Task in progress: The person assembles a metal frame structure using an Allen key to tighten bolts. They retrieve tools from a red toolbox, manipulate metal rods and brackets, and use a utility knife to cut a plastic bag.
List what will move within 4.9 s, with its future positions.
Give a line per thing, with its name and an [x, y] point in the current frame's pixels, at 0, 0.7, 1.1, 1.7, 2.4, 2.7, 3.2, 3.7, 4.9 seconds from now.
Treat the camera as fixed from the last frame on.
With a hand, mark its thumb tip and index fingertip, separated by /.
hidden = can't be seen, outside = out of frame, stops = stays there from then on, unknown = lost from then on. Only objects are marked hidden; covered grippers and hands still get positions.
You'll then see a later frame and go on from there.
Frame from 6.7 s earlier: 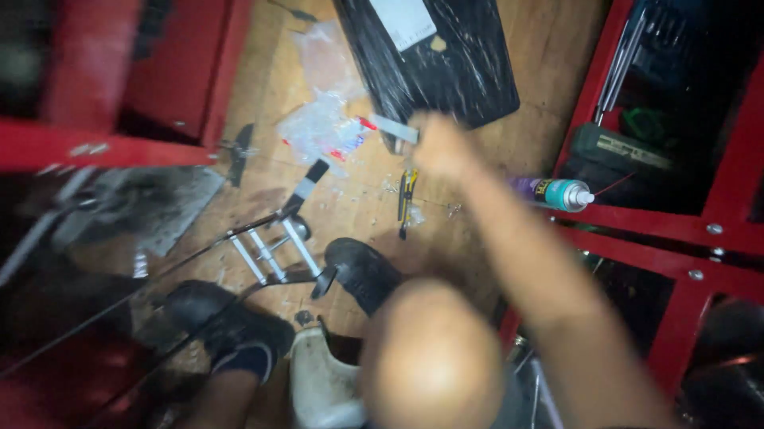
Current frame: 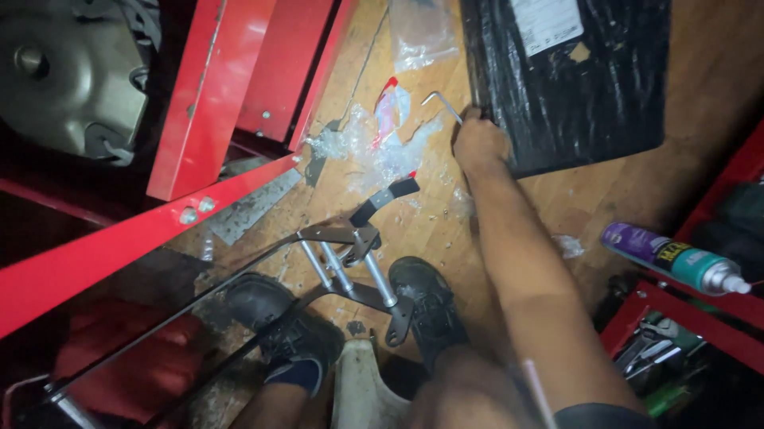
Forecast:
black metal frame with silver crossbars: hidden hidden [232, 300] [235, 316] [227, 323] [227, 327] [232, 333] [233, 316] [245, 312]
red Allen key: hidden hidden [32, 362] [66, 338] [324, 234] [335, 245] [347, 238] [379, 221] [386, 227]
silver Allen key: [449, 108] [572, 217] outside [424, 268] [395, 236] [405, 242] [416, 238] [428, 248] [413, 272]
right hand: [467, 127]/[471, 121] [547, 234]/[550, 224] outside [397, 285]/[400, 280] [369, 259]/[372, 253] [378, 261]/[381, 258] [389, 253]/[391, 253] [392, 265]/[405, 269] [404, 259]/[396, 276]

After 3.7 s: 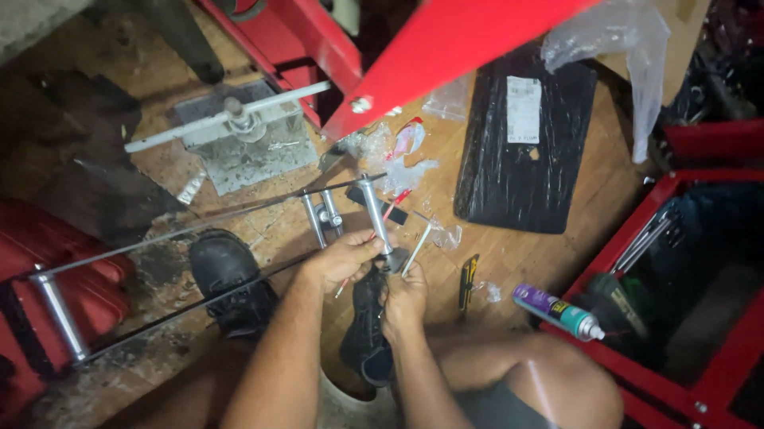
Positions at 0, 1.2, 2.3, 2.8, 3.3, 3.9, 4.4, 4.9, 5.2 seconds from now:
black metal frame with silver crossbars: [215, 262] [226, 263] [253, 266] [276, 253] [276, 253] [295, 250] [300, 246] [302, 251] [304, 252]
red Allen key: [384, 217] [381, 226] [355, 208] [302, 162] [338, 155] [357, 165] [351, 165] [357, 166] [358, 166]
silver Allen key: [417, 250] [399, 267] [402, 275] [413, 261] [376, 287] [368, 297] [365, 292] [362, 292] [356, 313]
left hand: [384, 240]/[392, 242] [392, 239]/[393, 244] [363, 231]/[355, 232] [301, 185]/[299, 178] [345, 169]/[338, 175] [358, 163]/[368, 159] [371, 176]/[372, 172] [379, 181]/[375, 182] [382, 180]/[376, 185]
right hand: [381, 258]/[392, 264] [395, 254]/[383, 267] [398, 270]/[396, 269] [410, 265]/[402, 266] [398, 275]/[389, 273] stops

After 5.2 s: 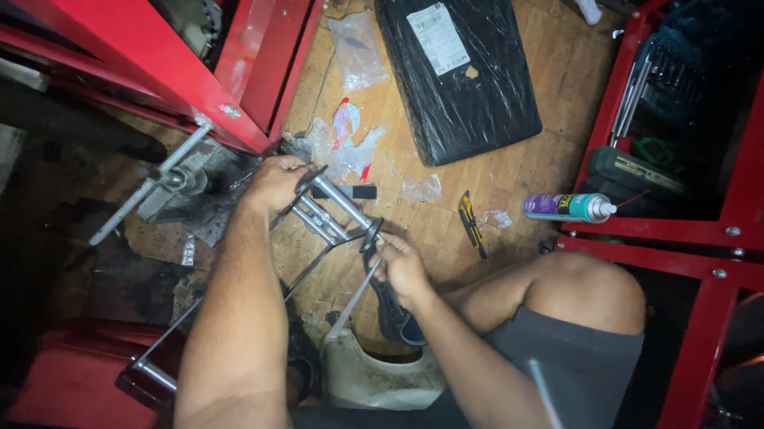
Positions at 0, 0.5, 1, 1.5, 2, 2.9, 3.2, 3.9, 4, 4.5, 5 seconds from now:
silver Allen key: [358, 292] [383, 282] [407, 213] [359, 287] [360, 265] [441, 246] [429, 241] [401, 230] [397, 229] [398, 226] [396, 268]
right hand: [380, 242]/[373, 237] [406, 251]/[388, 243] [402, 212]/[419, 199] [365, 318]/[346, 301] [363, 283]/[353, 263] [403, 272]/[393, 249] [371, 289]/[364, 275] [400, 260]/[389, 237] [402, 242]/[390, 213] [405, 243]/[392, 214] [396, 268]/[385, 259]

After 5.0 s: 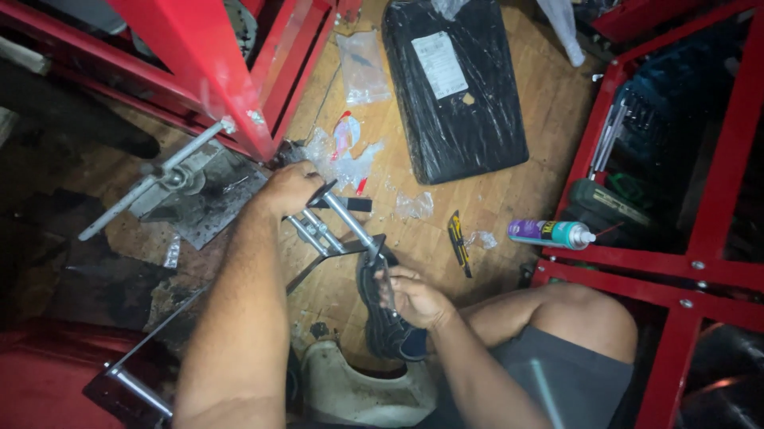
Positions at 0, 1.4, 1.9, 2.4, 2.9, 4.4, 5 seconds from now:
black metal frame with silver crossbars: [286, 265] [288, 273] [286, 282] [253, 298] [253, 298] [289, 285] [277, 283]
red Allen key: hidden hidden [310, 192] [262, 216] outside outside outside
silver Allen key: [388, 286] [429, 269] [426, 271] [473, 317] [482, 340] [335, 256] [299, 307]
left hand: [323, 179]/[321, 179] [328, 185]/[329, 188] [317, 196]/[314, 208] [273, 229]/[271, 229] outside outside outside
right hand: [388, 286]/[377, 276] [396, 255]/[391, 255] [395, 259]/[403, 266] [455, 310]/[441, 284] [486, 326]/[487, 312] [362, 278]/[356, 276] [323, 306]/[330, 311]

